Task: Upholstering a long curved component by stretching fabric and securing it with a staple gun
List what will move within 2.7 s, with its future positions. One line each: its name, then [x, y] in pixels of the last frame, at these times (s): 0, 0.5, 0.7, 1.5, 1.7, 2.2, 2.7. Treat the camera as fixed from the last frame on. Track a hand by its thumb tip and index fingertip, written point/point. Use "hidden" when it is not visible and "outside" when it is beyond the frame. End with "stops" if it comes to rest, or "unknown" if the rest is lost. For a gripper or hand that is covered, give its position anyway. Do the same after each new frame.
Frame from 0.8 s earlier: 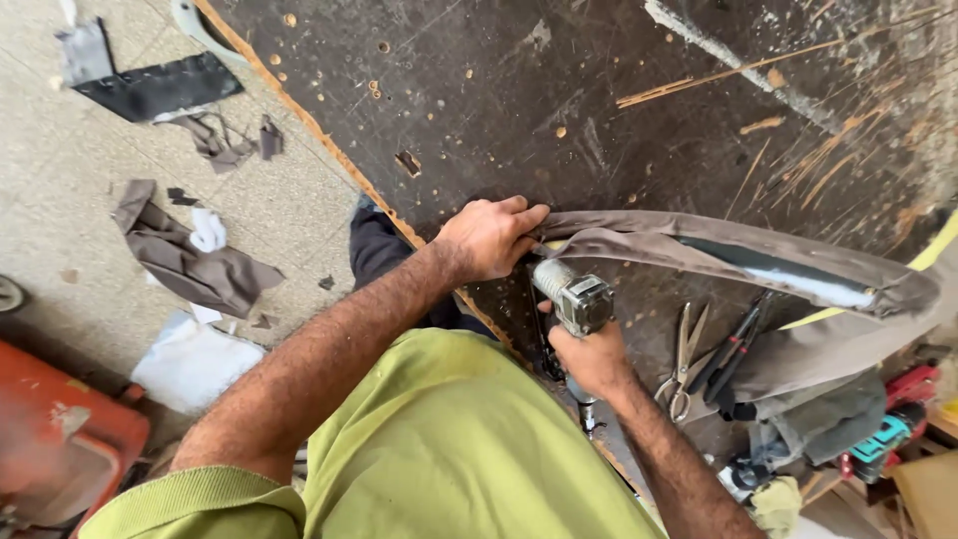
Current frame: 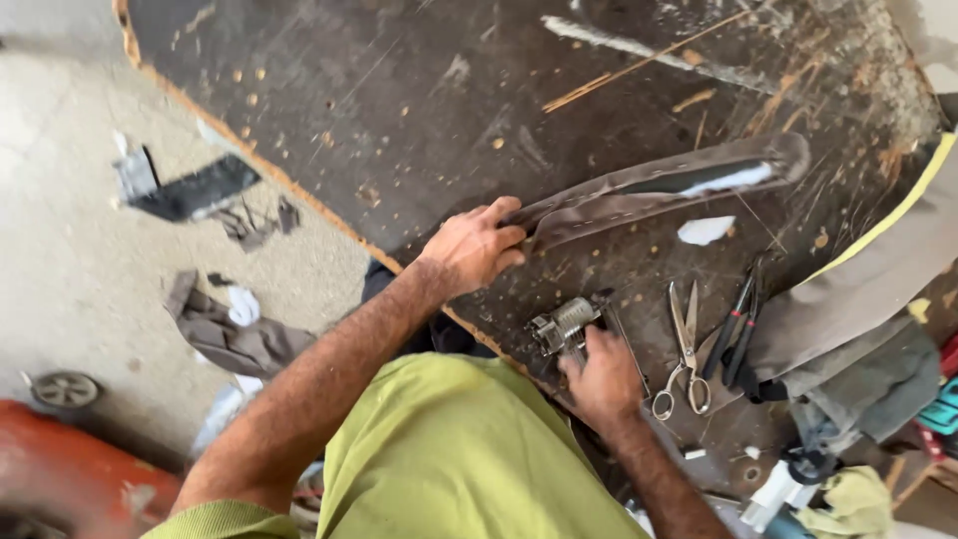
long curved piece covered in gray-brown fabric: [659, 186] [687, 187] [688, 205] [674, 190] stops
metal pneumatic staple gun: [572, 335] [578, 354] [578, 354] [571, 299] [575, 300] [561, 307] [583, 320]
left hand: [524, 258]/[524, 235] [523, 253]/[511, 247] [518, 247]/[508, 249] [522, 241]/[509, 232] [520, 240]/[506, 233] stops
right hand: [564, 363]/[589, 330] [519, 245]/[526, 240] [556, 276]/[563, 249] [552, 319]/[558, 341] [558, 324]/[549, 321] [544, 332]/[546, 352] [577, 353]/[582, 362]

